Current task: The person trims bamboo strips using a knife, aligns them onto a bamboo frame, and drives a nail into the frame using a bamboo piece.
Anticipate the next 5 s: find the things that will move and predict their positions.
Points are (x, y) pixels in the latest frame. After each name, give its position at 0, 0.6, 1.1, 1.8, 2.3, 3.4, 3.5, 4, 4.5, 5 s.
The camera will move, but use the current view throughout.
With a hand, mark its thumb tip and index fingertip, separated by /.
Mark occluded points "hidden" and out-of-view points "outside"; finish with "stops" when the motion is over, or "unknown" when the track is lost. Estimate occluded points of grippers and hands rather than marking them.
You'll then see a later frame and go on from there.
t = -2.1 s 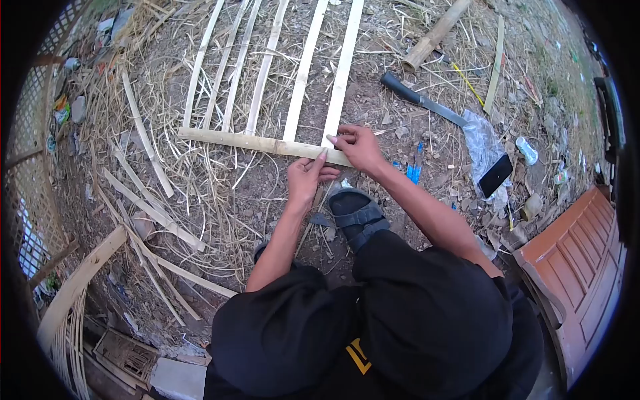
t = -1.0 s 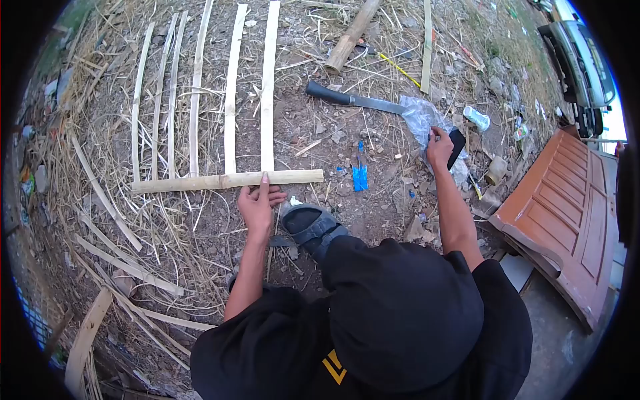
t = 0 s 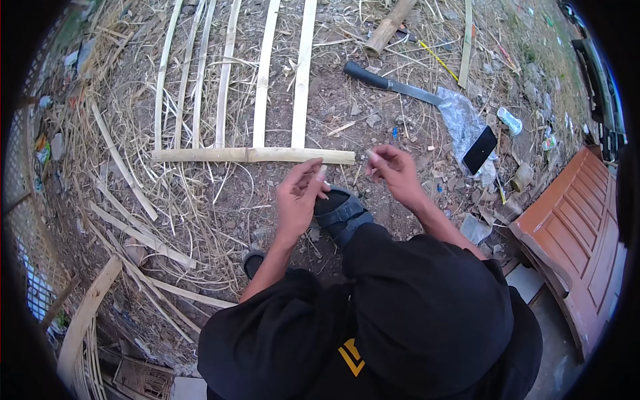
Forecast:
small metal nail: (368, 153) (317, 172) (283, 148) (299, 149) (296, 147) (297, 147) stops
left hand: (316, 171)/(316, 164) (308, 170)/(309, 165) (283, 151)/(282, 147) (295, 154)/(294, 147) (293, 151)/(292, 145) (293, 152)/(291, 147) stops
right hand: (376, 153)/(371, 155) (324, 173)/(320, 177) (327, 167)/(323, 146) (326, 164)/(322, 145) (325, 165)/(322, 146) (326, 165)/(322, 144) (326, 165)/(322, 145) (326, 165)/(322, 145) (374, 110)/(380, 121) (382, 37)/(404, 39)

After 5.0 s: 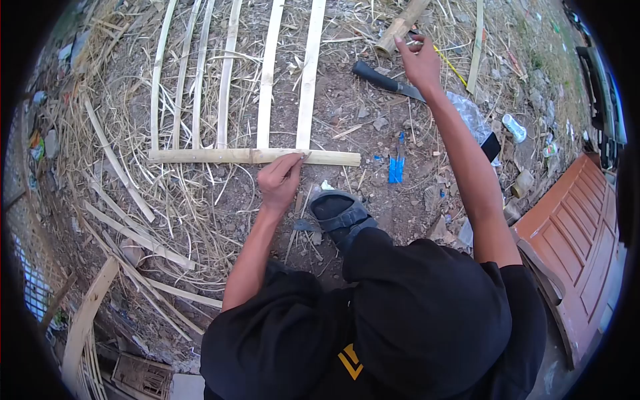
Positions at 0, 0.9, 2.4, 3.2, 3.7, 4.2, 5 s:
thick bamboo piece: (405, 21) (409, 6) (393, 25) (414, 72) (381, 184) (392, 216) (354, 181)
right hand: (395, 38)/(416, 40) (385, 24)/(420, 21) (388, 23)/(422, 18) (405, 66)/(400, 70) (344, 207)/(347, 203) (353, 237)/(357, 230) (323, 220)/(329, 216)

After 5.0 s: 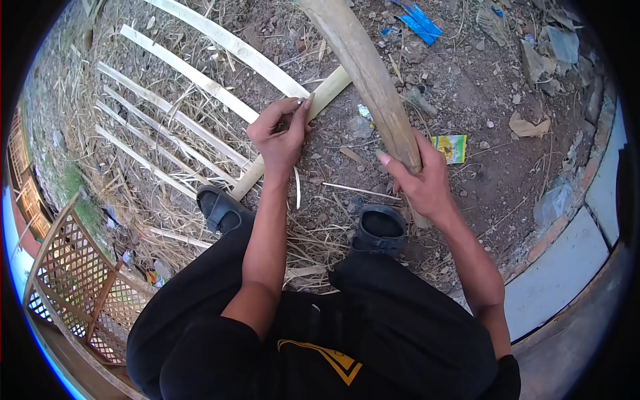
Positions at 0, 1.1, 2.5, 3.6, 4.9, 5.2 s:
thick bamboo piece: (373, 85) (373, 110) (351, 155) (359, 151) (368, 140) (395, 113)
left hand: (305, 104)/(301, 102) (307, 106)/(304, 104) (303, 118)/(299, 109) (304, 114)/(299, 106) (307, 111)/(302, 107) (312, 101)/(305, 103)
right hand: (383, 158)/(392, 142) (387, 195)/(402, 174) (399, 225)/(415, 202) (402, 223)/(418, 204) (407, 220)/(419, 204) (406, 206)/(416, 193)

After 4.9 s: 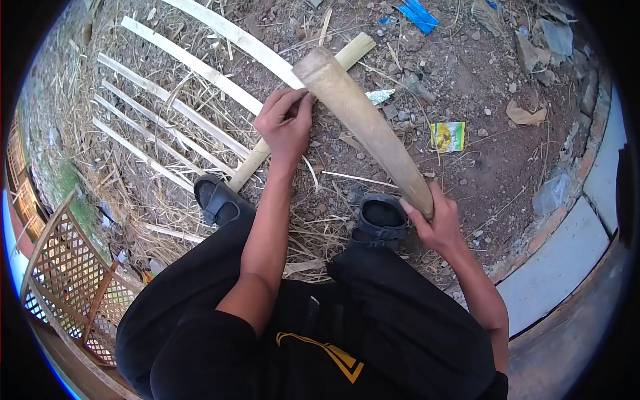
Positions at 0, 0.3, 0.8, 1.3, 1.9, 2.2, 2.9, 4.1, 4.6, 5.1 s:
thick bamboo piece: (368, 125) (395, 99) (384, 103) (353, 124) (348, 148) (362, 138) (378, 105) (355, 126) (355, 128) (351, 133)
left hand: (307, 96)/(303, 92) (312, 86)/(305, 88) (311, 86)/(305, 89) (306, 98)/(301, 94) (310, 101)/(303, 94) (304, 99)/(296, 93) (304, 97)/(299, 92) (228, 104)/(254, 101) (230, 106)/(254, 103) (224, 105)/(251, 101)
right hand: (410, 205)/(421, 189) (408, 190)/(418, 179) (403, 197)/(411, 183) (397, 208)/(411, 189) (400, 217)/(415, 199) (404, 216)/(418, 197) (411, 206)/(428, 183) (403, 204)/(420, 184) (402, 205)/(420, 185) (402, 199)/(420, 181)

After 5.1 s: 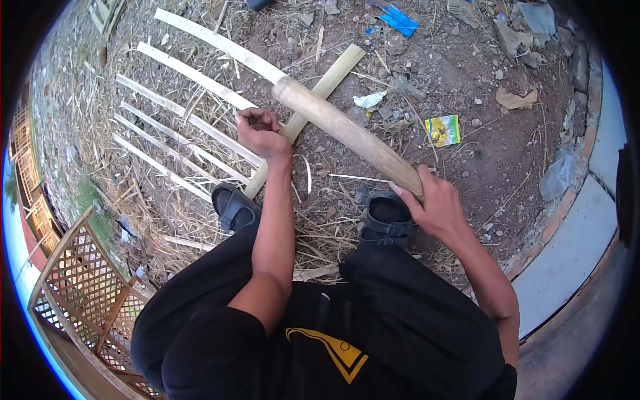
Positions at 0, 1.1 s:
thick bamboo piece: (350, 135) (328, 169)
left hand: (236, 116)/(260, 113) (239, 118)/(239, 112)
right hand: (403, 192)/(419, 173) (402, 210)/(418, 190)

